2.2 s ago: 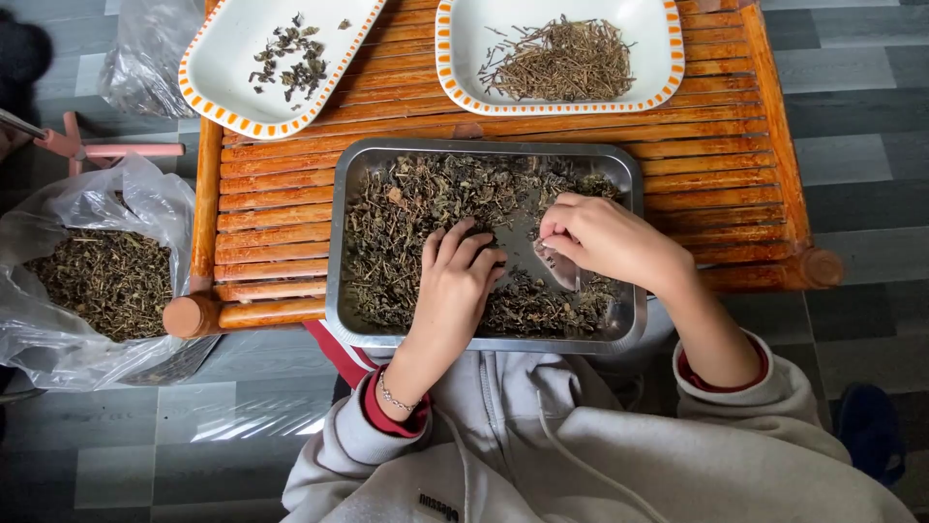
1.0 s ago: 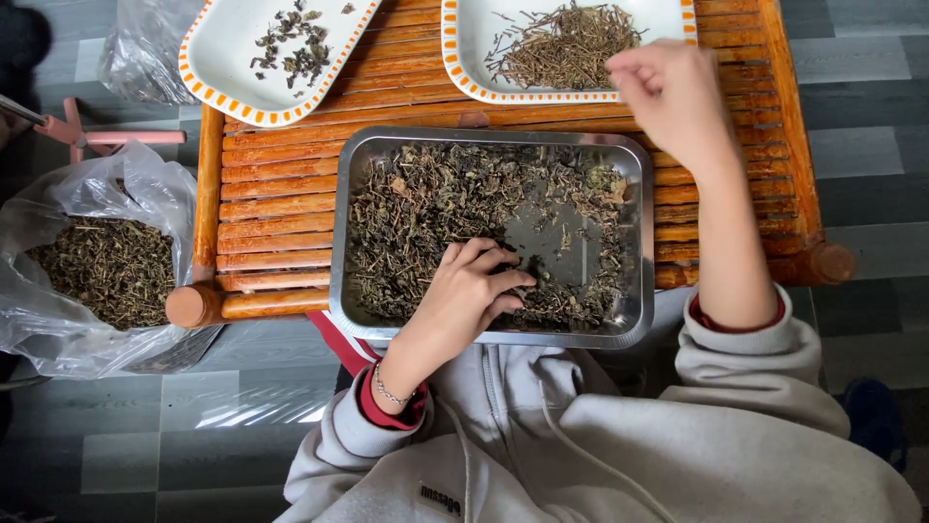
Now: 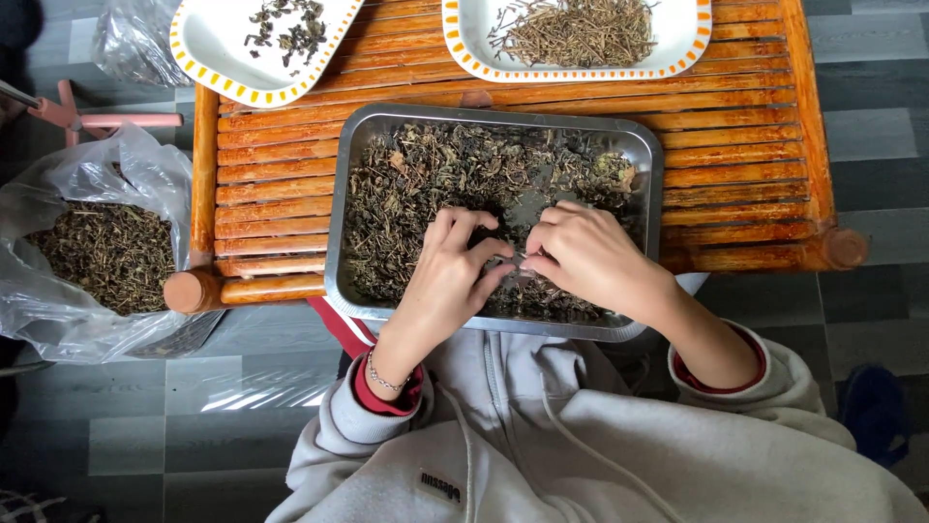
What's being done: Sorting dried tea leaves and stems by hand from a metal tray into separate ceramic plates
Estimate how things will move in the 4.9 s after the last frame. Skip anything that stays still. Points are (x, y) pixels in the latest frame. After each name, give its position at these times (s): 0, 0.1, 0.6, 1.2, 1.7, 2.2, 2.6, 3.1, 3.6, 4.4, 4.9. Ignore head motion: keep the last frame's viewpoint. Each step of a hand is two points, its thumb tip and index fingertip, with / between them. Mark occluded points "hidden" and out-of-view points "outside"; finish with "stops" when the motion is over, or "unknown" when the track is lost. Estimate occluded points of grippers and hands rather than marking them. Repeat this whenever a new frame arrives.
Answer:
left hand: (507, 268)/(505, 258) (505, 274)/(500, 263) (492, 283)/(483, 278) (493, 248)/(488, 247) (494, 275)/(484, 270) (510, 241)/(506, 240) (501, 234)/(510, 225) (510, 243)/(507, 231) (512, 246)/(475, 182) (486, 242)/(481, 225) (487, 244)/(485, 224)
right hand: (534, 258)/(535, 252) (533, 257)/(535, 257) (564, 178)/(569, 182) (551, 170)/(545, 167) (524, 235)/(517, 230) (536, 256)/(536, 253) (542, 228)/(534, 222) (530, 246)/(519, 227) (549, 199)/(532, 170) (536, 199)/(523, 202) (535, 198)/(533, 196)

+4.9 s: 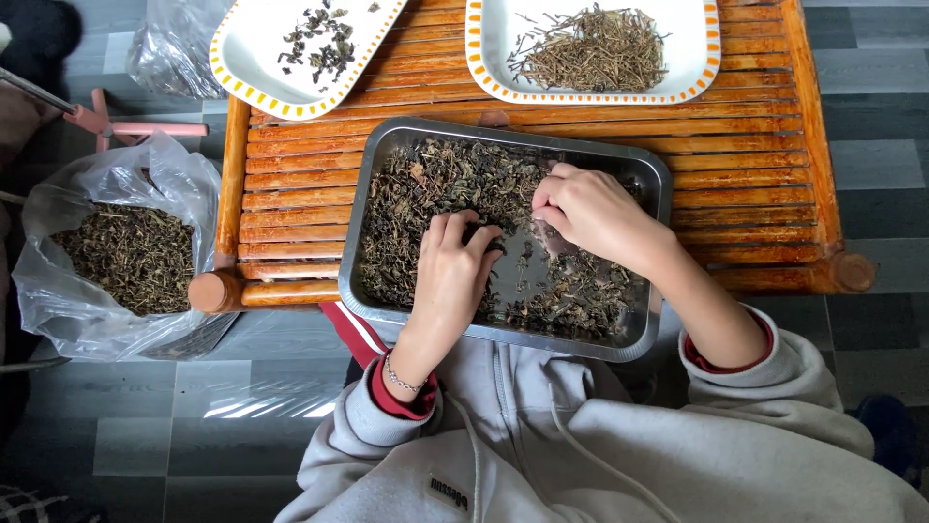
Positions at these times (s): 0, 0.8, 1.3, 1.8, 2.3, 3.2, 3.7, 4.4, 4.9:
dried tea leaf with stem: hidden hidden hidden hidden (510, 220) (516, 234) (518, 240) (518, 243) (513, 248)
left hand: (497, 254)/(496, 235) (505, 254)/(493, 231) (503, 252)/(491, 224) (505, 253)/(494, 228) (505, 255)/(492, 228) (520, 255)/(509, 231) (511, 246)/(516, 238) (519, 257)/(513, 241) (512, 250)/(515, 251)
right hand: (545, 211)/(544, 209) (582, 147)/(573, 145) (605, 69)/(606, 40) (538, 217)/(533, 218) (524, 216)/(518, 211) (534, 241)/(535, 236) (534, 244)/(532, 241) (534, 243)/(532, 241) (532, 251)/(524, 249)

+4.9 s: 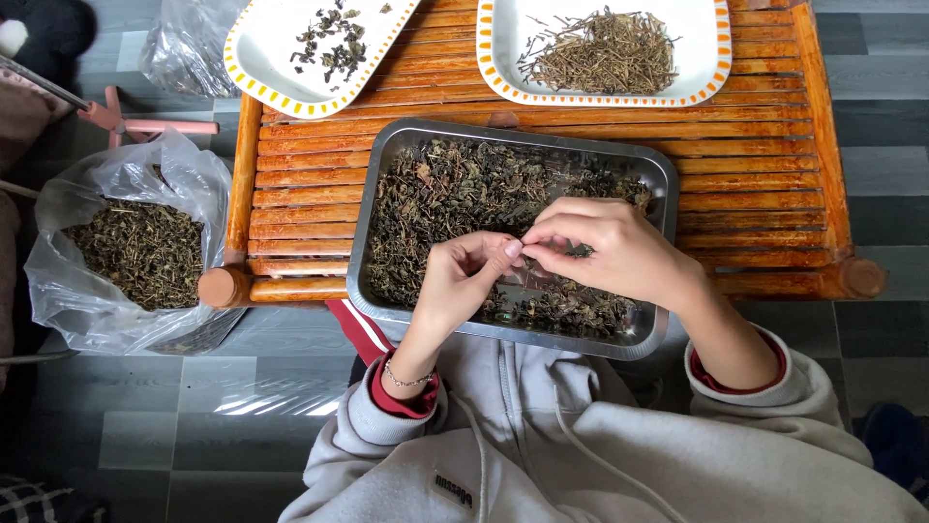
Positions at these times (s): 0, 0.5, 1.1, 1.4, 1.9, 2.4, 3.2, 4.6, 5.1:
left hand: (520, 249)/(522, 250) (507, 240)/(518, 239) (507, 240)/(519, 238) (513, 239)/(524, 239) (510, 237)/(518, 236) (516, 242)/(523, 229) (513, 243)/(520, 229) (510, 237)/(514, 240) (515, 242)/(521, 240)
right hand: (540, 251)/(533, 248) (545, 238)/(534, 236) (545, 241)/(538, 234) (536, 240)/(530, 235) (543, 244)/(533, 234) (554, 246)/(551, 243) (553, 245)/(553, 246) (547, 258)/(528, 224) (536, 238)/(521, 230)

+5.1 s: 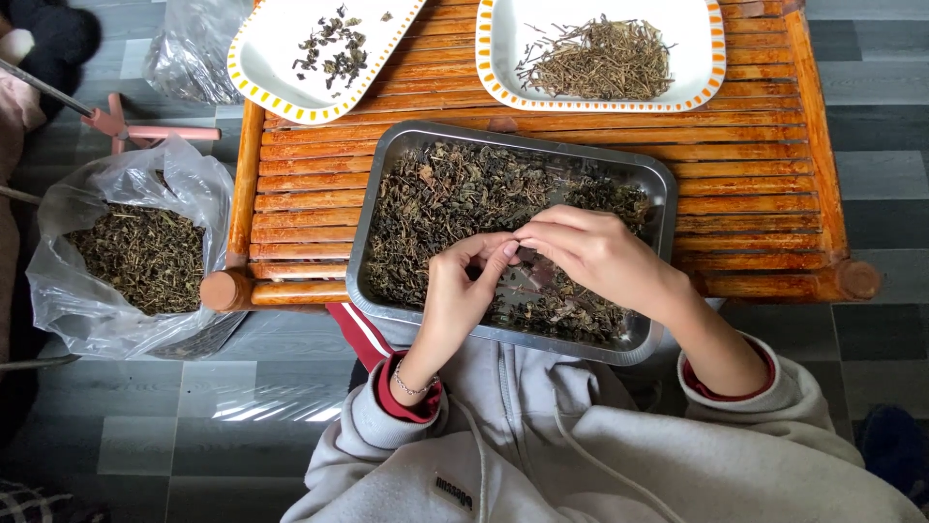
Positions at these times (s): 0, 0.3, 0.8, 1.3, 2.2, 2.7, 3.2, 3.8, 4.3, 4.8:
left hand: (514, 246)/(520, 244) (512, 254)/(511, 248) (523, 283)/(517, 264) (525, 289)/(519, 277) (509, 251)/(524, 223) (499, 250)/(517, 221) (504, 250)/(519, 225) (511, 257)/(519, 229) stops
right hand: (534, 242)/(520, 234) (593, 132)/(576, 137) (564, 151)/(565, 150) (536, 234)/(538, 234) (525, 259)/(527, 255) (547, 248)/(542, 245) (564, 260)/(558, 247) (577, 285)/(571, 274) (571, 280)/(566, 271) (572, 277)/(564, 265)

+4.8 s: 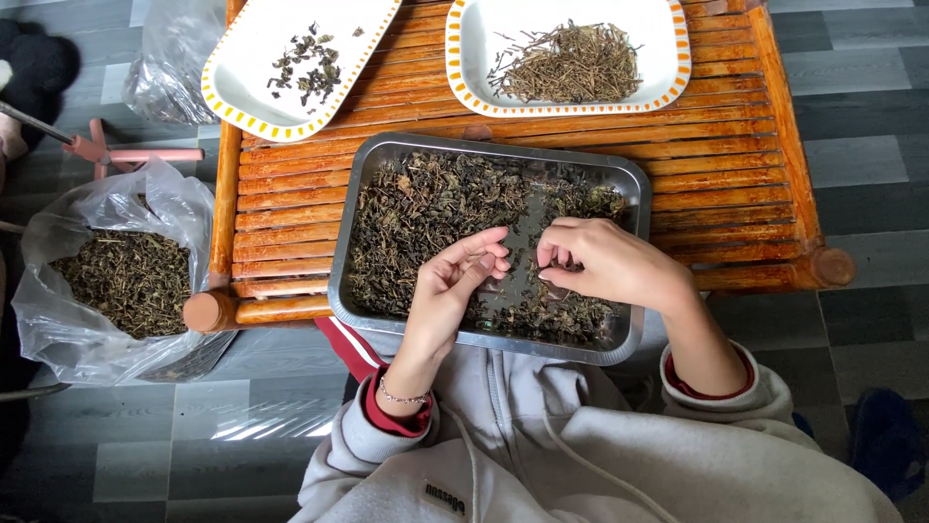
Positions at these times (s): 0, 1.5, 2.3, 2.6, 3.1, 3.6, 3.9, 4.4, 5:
dried tea leaf with stem: (540, 270) (515, 268) stops
left hand: (491, 258)/(501, 228) (511, 276)/(518, 256) stops
right hand: (553, 275)/(546, 264) (540, 277)/(525, 265) (532, 278)/(512, 255) (532, 271)/(512, 255) (536, 264)/(514, 253) (538, 261)/(522, 253) (527, 278)/(516, 259) (524, 280)/(511, 259) (529, 264)/(512, 259)

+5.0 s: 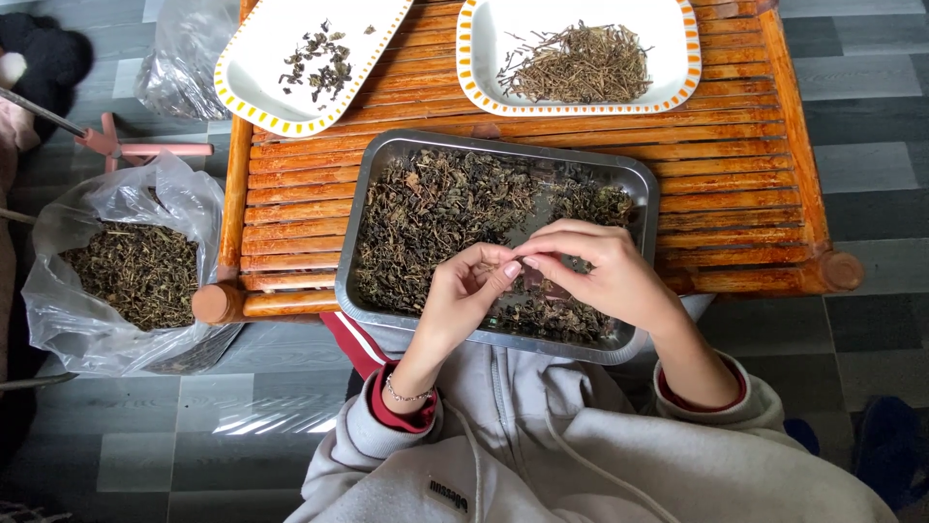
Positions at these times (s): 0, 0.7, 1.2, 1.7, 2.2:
left hand: (520, 267)/(520, 258) (516, 265)/(522, 256) (517, 269)/(523, 264) (506, 266)/(514, 268) (530, 119)/(549, 136)
right hand: (536, 261)/(520, 256) (544, 252)/(529, 245) (542, 260)/(527, 252) (542, 256)/(531, 247) (567, 246)/(556, 242)

